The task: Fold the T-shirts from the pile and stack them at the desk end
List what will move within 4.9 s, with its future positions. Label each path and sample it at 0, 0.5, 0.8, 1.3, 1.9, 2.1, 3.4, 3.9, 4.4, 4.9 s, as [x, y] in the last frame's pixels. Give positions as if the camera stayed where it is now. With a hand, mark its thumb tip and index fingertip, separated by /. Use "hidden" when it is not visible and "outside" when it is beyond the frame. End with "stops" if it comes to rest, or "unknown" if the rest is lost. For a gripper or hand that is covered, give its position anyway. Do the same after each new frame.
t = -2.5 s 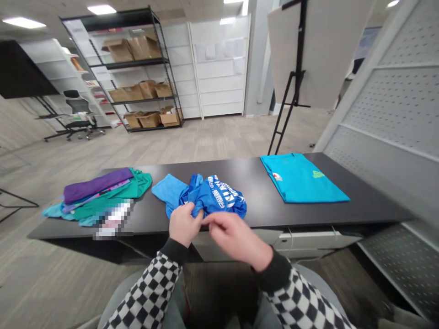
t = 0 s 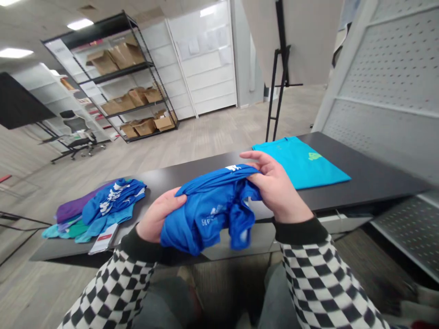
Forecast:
blue marathon T-shirt: [209, 207] [191, 213] [209, 210] [196, 204] [196, 180] [193, 185] [219, 212] [224, 222] [232, 242] [190, 246]
left hand: [186, 195]/[199, 187] [180, 195]/[175, 189] [204, 207]/[203, 207] [161, 200]/[161, 194] unknown
right hand: [239, 171]/[240, 157] [239, 179]/[236, 176] [219, 198]/[217, 192] [216, 203]/[220, 202] [229, 174]/[231, 166] [228, 179]/[232, 169] [251, 159]/[250, 171] [249, 160]/[251, 171] [212, 181]/[213, 191] [164, 294]/[153, 279]

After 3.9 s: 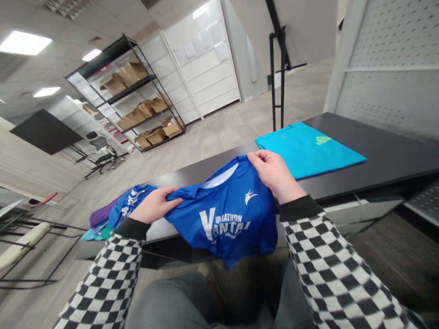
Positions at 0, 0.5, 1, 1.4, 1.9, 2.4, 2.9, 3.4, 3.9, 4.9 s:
blue marathon T-shirt: [225, 215] [228, 230] [188, 232] [188, 258] [207, 274] [179, 281] hidden hidden hidden hidden
left hand: [180, 197]/[178, 196] [190, 215]/[195, 217] [166, 221]/[163, 221] [175, 230]/[177, 222] [149, 245]/[158, 227] [122, 219]/[123, 218] [9, 178]/[37, 177] outside unknown
right hand: [247, 153]/[252, 164] [210, 177]/[213, 187] [175, 280]/[166, 269] [198, 247]/[174, 230] [225, 217]/[237, 210] [233, 187]/[249, 186] [211, 91]/[238, 94] unknown

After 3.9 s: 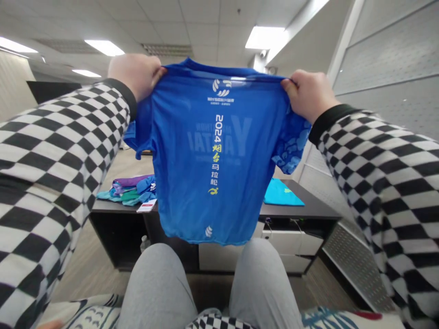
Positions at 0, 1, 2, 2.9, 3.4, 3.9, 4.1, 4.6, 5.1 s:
blue marathon T-shirt: [214, 154] [220, 144] [220, 208] [219, 205] [218, 206] [211, 206] [211, 206] [211, 206] [221, 206]
folded turquoise T-shirt: [281, 194] [281, 194] [281, 194] [281, 194] [281, 194] [281, 197] [285, 196] [291, 195] [276, 182]
left hand: [167, 72]/[154, 76] [167, 97]/[166, 95] [200, 176]/[195, 178] [196, 182]/[190, 178] [191, 184]/[186, 179] [196, 188]/[194, 183] [194, 189]/[193, 183] [199, 189]/[197, 182] [210, 191]/[207, 184]
right hand: [285, 82]/[294, 89] [291, 112]/[297, 113] [239, 178]/[243, 180] [236, 182]/[240, 179] [241, 183]/[243, 181] [270, 187]/[274, 184] [275, 187]/[280, 185] [278, 184]/[282, 181] [232, 187]/[234, 182]

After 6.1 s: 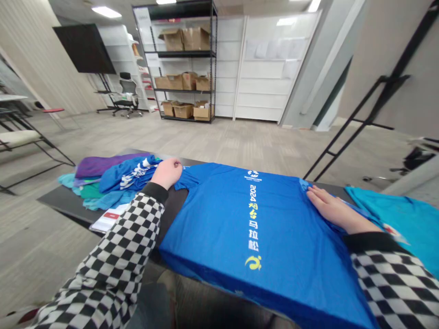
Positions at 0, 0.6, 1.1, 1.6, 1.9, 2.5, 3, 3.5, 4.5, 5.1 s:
blue marathon T-shirt: [248, 231] [246, 228] [246, 230] [248, 229] [247, 229] [249, 230] [249, 230] [250, 231] [237, 228] [247, 230]
left hand: [180, 166]/[180, 165] [178, 179]/[178, 182] [183, 183]/[181, 175] [183, 189]/[181, 187] [174, 194]/[181, 193] [176, 187]/[183, 188] [186, 187]/[191, 182] [188, 189]/[191, 181] [188, 191]/[190, 187] [241, 182]/[238, 172]
right hand: [308, 193]/[304, 190] [306, 195]/[303, 189] [305, 195]/[304, 190] [306, 196]/[305, 190] [307, 197]/[308, 190] [307, 196]/[307, 190] [307, 196]/[307, 189] [307, 195]/[307, 189] [335, 203]/[332, 202] [270, 186]/[267, 176]

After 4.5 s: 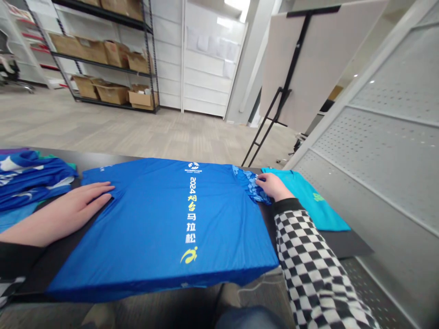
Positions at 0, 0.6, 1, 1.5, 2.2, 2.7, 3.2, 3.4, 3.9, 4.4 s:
blue marathon T-shirt: [182, 221] [189, 221] [189, 220] [186, 220] [188, 208] [187, 205] [192, 206] [188, 208] [188, 218] [194, 219]
left hand: [110, 195]/[116, 189] [179, 174]/[178, 164] [184, 178]/[180, 166] [182, 178]/[179, 165] [249, 239]/[257, 214] [261, 279]/[278, 249] [249, 283]/[276, 260] [244, 291]/[280, 274] [239, 228]/[246, 204] [238, 216]/[245, 202]
right hand: [256, 181]/[255, 180] [208, 174]/[206, 165] [206, 185]/[206, 174] [221, 178]/[220, 169] [224, 175]/[223, 167] [223, 176]/[224, 165] [223, 176]/[223, 165] [224, 177]/[222, 165] [225, 176]/[224, 165] [228, 174]/[225, 162]

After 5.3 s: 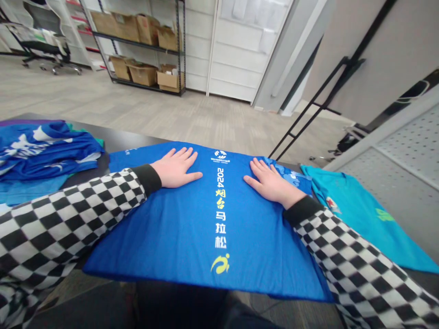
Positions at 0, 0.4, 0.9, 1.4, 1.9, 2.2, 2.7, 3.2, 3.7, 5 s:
blue marathon T-shirt: [214, 218] [213, 216] [213, 215] [214, 217] [210, 215] [208, 215] [207, 213] [210, 212] [212, 215] [187, 220]
right hand: [244, 176]/[248, 160] [244, 178]/[253, 162] [246, 175]/[254, 157] [233, 195]/[237, 170] [236, 190]/[241, 168] [271, 169]/[276, 161] [275, 170]/[285, 167] [297, 182]/[305, 186] [293, 166]/[300, 169] [229, 158]/[226, 154]

